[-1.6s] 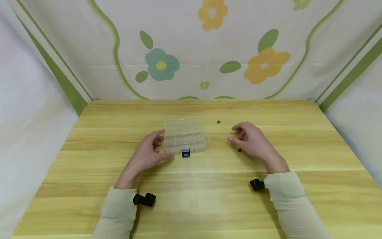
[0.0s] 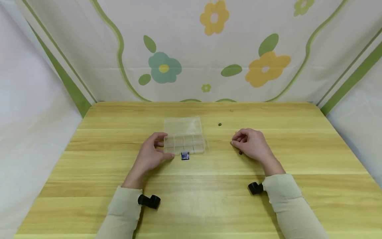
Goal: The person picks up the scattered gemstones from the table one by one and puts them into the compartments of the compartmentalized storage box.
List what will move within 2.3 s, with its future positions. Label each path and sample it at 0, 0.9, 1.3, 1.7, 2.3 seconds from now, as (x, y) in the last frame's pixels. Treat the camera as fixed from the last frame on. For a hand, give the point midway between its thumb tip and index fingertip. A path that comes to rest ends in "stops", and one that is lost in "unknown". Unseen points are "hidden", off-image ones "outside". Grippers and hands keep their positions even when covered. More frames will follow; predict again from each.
small grayish-purple gemstone: (232, 143) (231, 143) (231, 143) (231, 140) (222, 135)
right hand: (233, 142) (234, 142) (234, 142) (233, 140) (223, 135)

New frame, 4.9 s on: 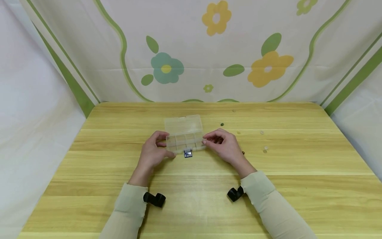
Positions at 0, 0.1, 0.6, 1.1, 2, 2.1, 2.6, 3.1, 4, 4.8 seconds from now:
right hand: (203, 141) (203, 141) (203, 141) (208, 138) (241, 131) (241, 132) (243, 135) (243, 135) (242, 134) (240, 133)

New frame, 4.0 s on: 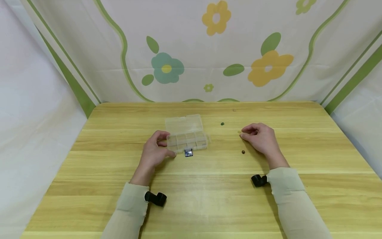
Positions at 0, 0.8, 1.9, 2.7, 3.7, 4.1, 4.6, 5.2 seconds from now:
small yellow gemstone: (239, 131) (239, 132) (226, 131) (212, 133) (203, 131) (203, 131) hidden hidden
right hand: (243, 133) (240, 132) (228, 131) (213, 133) (204, 133) stops

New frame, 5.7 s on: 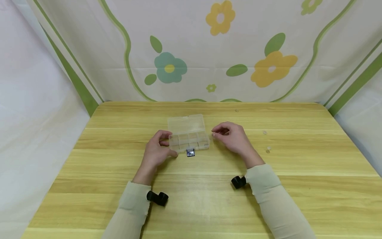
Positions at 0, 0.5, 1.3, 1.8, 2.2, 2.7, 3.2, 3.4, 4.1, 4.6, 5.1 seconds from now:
small pale white gemstone: (264, 132) (264, 132) hidden hidden hidden (264, 134) (263, 134) (264, 133) (263, 130) (254, 127) (239, 128)
right hand: (213, 134) (227, 130) (257, 125) (263, 131) (264, 133) (266, 133) (266, 132) (266, 132) (265, 130) (255, 127) (241, 129)

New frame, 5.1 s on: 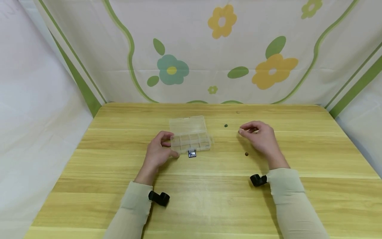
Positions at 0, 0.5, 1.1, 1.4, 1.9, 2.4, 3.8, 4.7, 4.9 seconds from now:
small pale white gemstone: (240, 129) (231, 132) (227, 133) (226, 133) (221, 134) (214, 136) (198, 142) stops
right hand: (242, 130) (232, 133) (228, 135) (227, 134) (222, 135) (215, 137) (198, 144) stops

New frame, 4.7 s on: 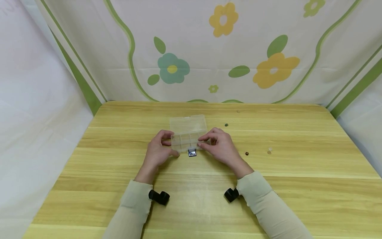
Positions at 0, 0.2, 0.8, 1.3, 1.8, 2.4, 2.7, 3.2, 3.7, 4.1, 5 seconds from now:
right hand: (198, 143) (199, 143) (204, 140) (206, 139) (210, 139) (219, 138) (224, 139) (234, 140) (243, 141) (247, 142) (247, 151)

